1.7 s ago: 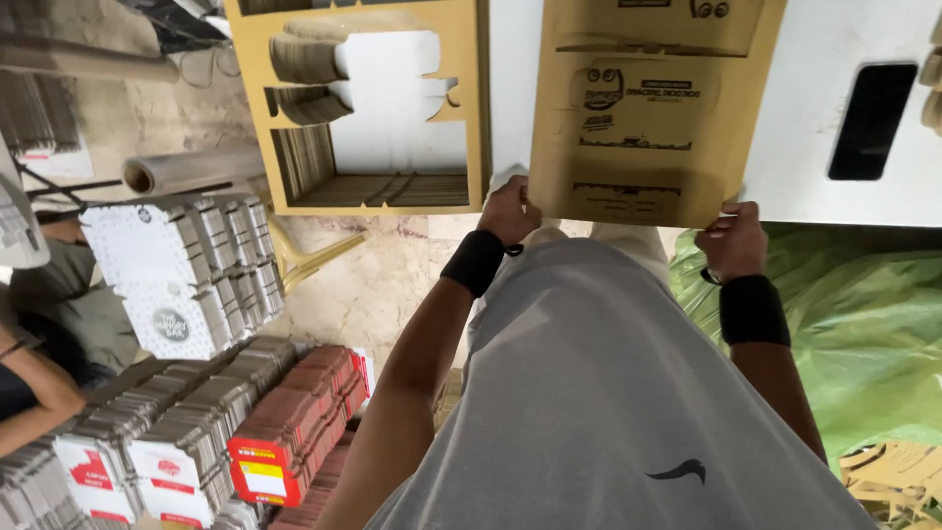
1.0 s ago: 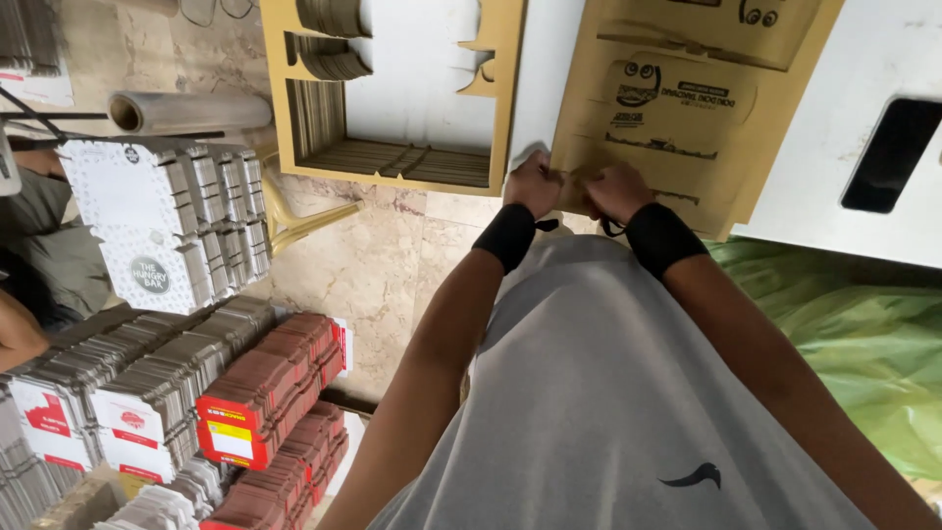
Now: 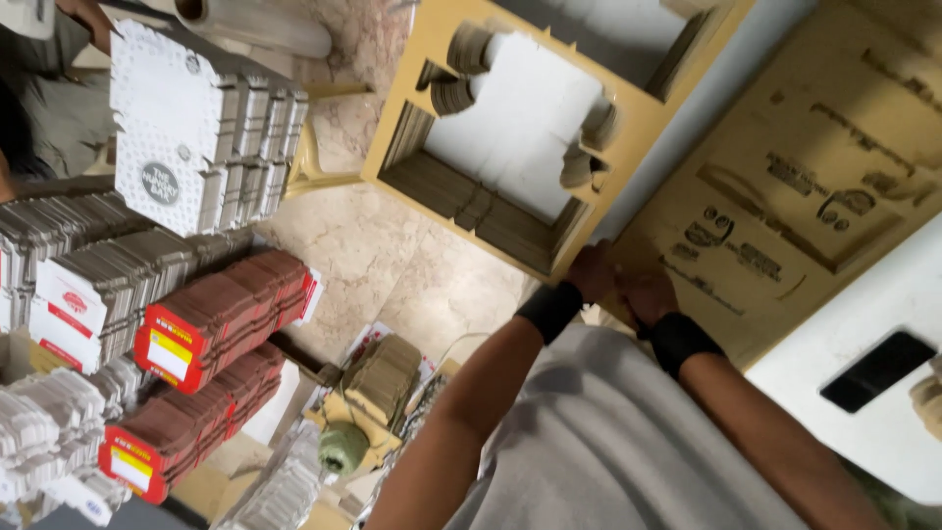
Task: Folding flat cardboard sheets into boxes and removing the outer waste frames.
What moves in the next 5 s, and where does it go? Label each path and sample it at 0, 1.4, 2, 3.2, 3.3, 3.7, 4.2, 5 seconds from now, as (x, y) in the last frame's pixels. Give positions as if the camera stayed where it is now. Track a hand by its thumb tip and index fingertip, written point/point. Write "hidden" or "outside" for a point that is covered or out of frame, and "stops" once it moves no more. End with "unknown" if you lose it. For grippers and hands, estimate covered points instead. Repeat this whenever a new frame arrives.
stack of printed brown cardboard sheets: (787, 199) (769, 225) (784, 242) (765, 247) (759, 247) (737, 247) (754, 237) (767, 243)
left hand: (617, 266)/(608, 260) (645, 292)/(619, 301) (620, 307)/(615, 287) (598, 297)/(597, 298) (591, 310)/(556, 294) (714, 347)/(757, 309) (704, 368)/(784, 329) (701, 351)/(764, 313)
right hand: (613, 268)/(623, 299) (616, 274)/(615, 286) (621, 298)/(620, 303) (678, 338)/(691, 358) (703, 318)/(702, 338) (724, 372)/(690, 375) (719, 369)/(692, 376) (753, 378)/(701, 384)

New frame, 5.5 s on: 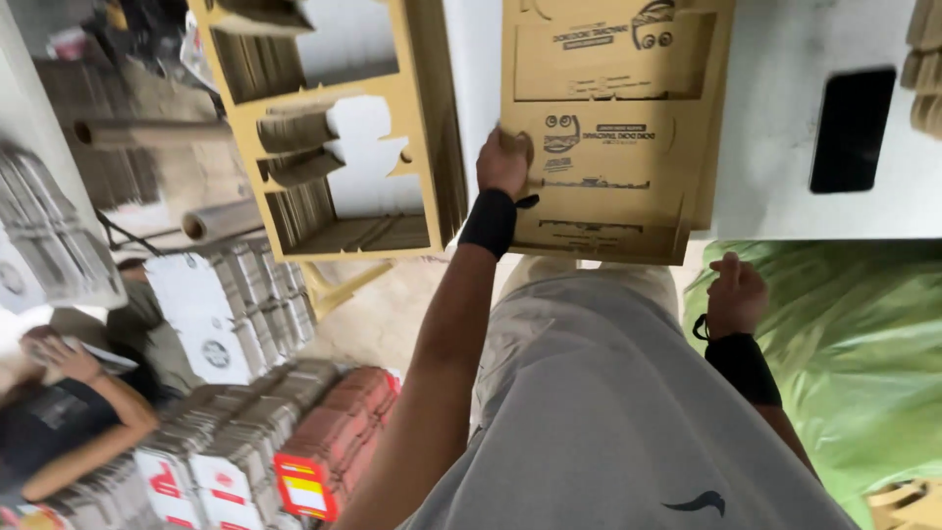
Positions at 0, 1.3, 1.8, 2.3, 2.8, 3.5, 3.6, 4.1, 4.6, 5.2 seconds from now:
stack of printed brown cardboard sheets: (611, 103) (614, 115) (609, 113) (614, 114) (609, 114) (608, 114) (608, 119) (614, 112) (606, 122) (606, 117)
left hand: (525, 132)/(504, 123) (529, 167)/(524, 172) (520, 187)/(517, 188) (529, 196)/(512, 166) (530, 192)/(515, 187) (537, 184)/(515, 174) (534, 188)/(513, 179) (545, 184)/(530, 173) (542, 176)/(523, 169) (566, 185)/(543, 163)
right hand: (728, 252)/(709, 269) (555, 172)/(565, 188) (531, 188)/(551, 205) (542, 197)/(564, 209) (546, 192)/(557, 210) (561, 228)/(571, 238) (566, 225)/(572, 238) (579, 236)/(583, 235) (545, 223)/(562, 233) (547, 233)/(568, 241)

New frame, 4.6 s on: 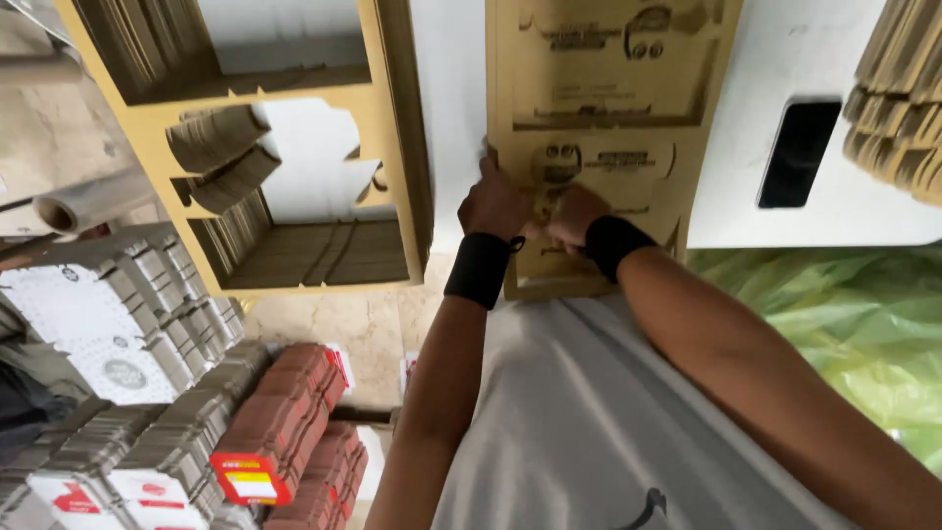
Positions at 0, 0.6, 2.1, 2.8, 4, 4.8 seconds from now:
stack of printed brown cardboard sheets: (603, 127) (614, 132) (612, 119) (607, 123) (604, 114) (620, 116)
left hand: (531, 179)/(507, 166) (584, 219)/(562, 196) (665, 198)/(647, 133) (669, 166)/(595, 113) (663, 164)/(597, 107) (689, 194)/(625, 124)
right hand: (537, 233)/(556, 245) (534, 238)/(557, 249) (679, 247)/(675, 244) (696, 161)/(692, 150) (658, 164)/(684, 182) (690, 196)/(706, 160)

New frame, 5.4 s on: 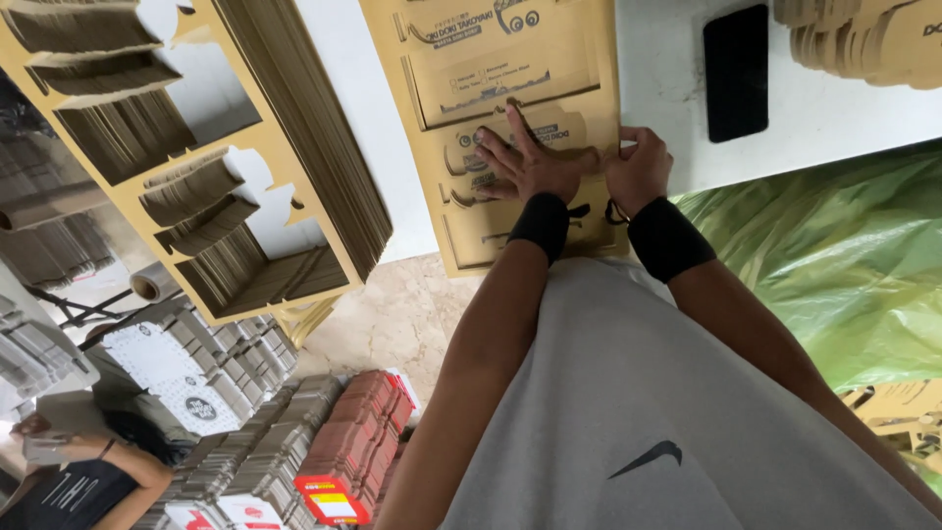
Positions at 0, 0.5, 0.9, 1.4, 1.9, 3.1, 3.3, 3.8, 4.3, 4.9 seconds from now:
stack of printed brown cardboard sheets: (508, 103) (502, 102) (503, 105) (498, 93) (493, 94) (512, 81) (513, 80) (514, 78) (508, 91) (476, 85)
left hand: (581, 164)/(504, 101) (598, 146)/(495, 109) (601, 138)/(492, 110) (594, 185)/(529, 107) (589, 185)/(532, 104) (584, 140)/(523, 93) (589, 148)/(521, 93) (586, 152)/(518, 96) (590, 148)/(522, 98) (558, 149)/(497, 102)
right hand: (613, 154)/(619, 131) (610, 155)/(619, 142) (607, 156)/(610, 150) (613, 165)/(623, 151) (598, 154)/(591, 177) (612, 153)/(607, 176) (611, 145)/(617, 166) (612, 139)/(624, 167) (601, 148)/(598, 177) (610, 118)/(610, 153)

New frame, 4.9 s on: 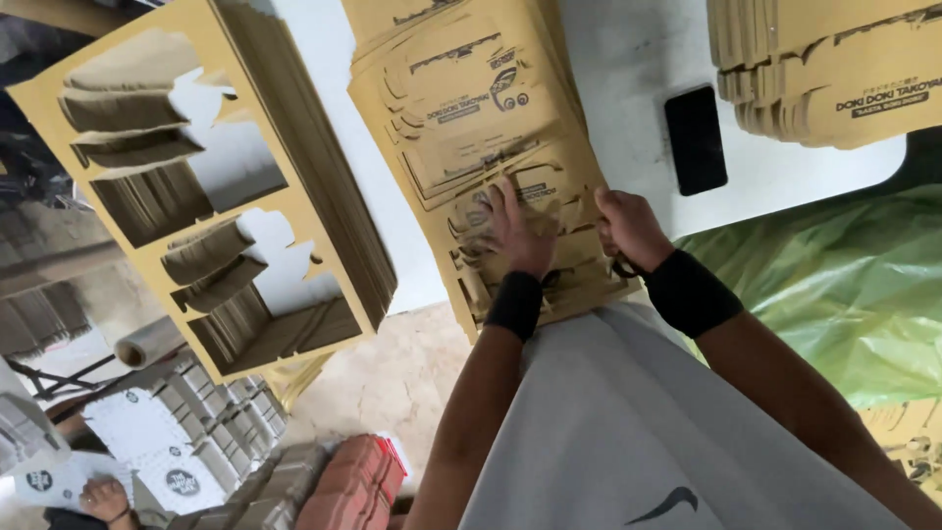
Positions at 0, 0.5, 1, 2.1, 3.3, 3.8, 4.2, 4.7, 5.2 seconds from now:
stack of printed brown cardboard sheets: (486, 159) (484, 186) (482, 200) (502, 181) (491, 150) stops
bunch of brown cardboard waste frames: hidden hidden hidden (494, 183) (499, 148) (618, 108) (543, 200) (327, 283) (237, 330)
left hand: (557, 211)/(502, 173) (556, 244)/(551, 240) (542, 265)/(549, 274) (475, 222)/(413, 179) (442, 181)/(428, 162) (549, 191)/(559, 138) (430, 269)/(392, 230) (218, 330)/(164, 312) (153, 350)/(89, 335)
right hand: (600, 185)/(602, 214) (587, 226)/(590, 265) (582, 246)/(582, 279) (591, 216)/(602, 244) (617, 171)/(606, 203) (659, 124)/(731, 22) (634, 176)/(666, 137) (472, 258)/(485, 258) (373, 346)/(382, 342)

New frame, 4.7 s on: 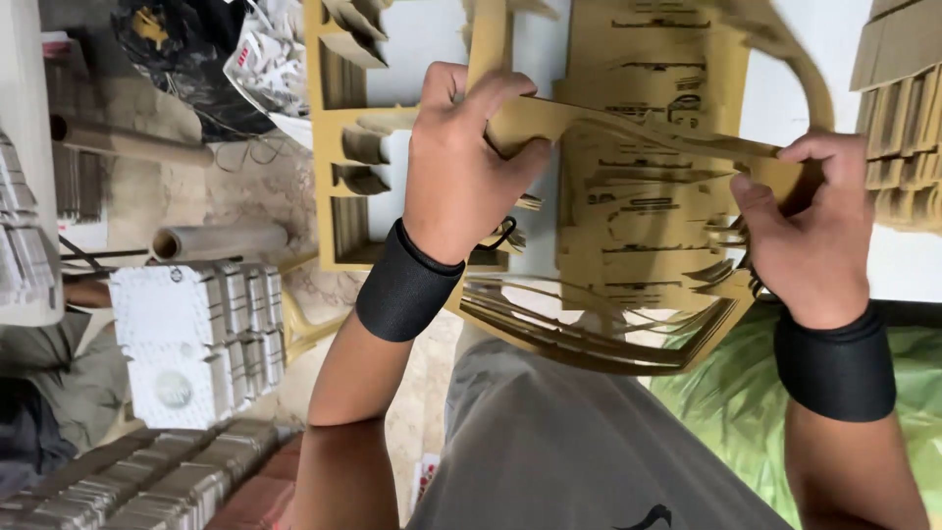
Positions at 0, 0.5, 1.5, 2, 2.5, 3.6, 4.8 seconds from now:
bunch of brown cardboard waste frames: (648, 132) (532, 153) (468, 101) (413, 18) outside (365, 20) (433, 116)
left hand: (533, 139)/(534, 88) (428, 150)/(410, 101) (365, 120)/(333, 76) (293, 44)/outside (266, 33)/outside (255, 66)/(222, 13) (363, 126)/(362, 111)
right hand: (747, 172)/(798, 158) (629, 221)/(667, 207) (566, 160)/(603, 124) (514, 54)/(550, 17) (506, 19)/outside (492, 38)/(509, 2) (494, 130)/(510, 107)

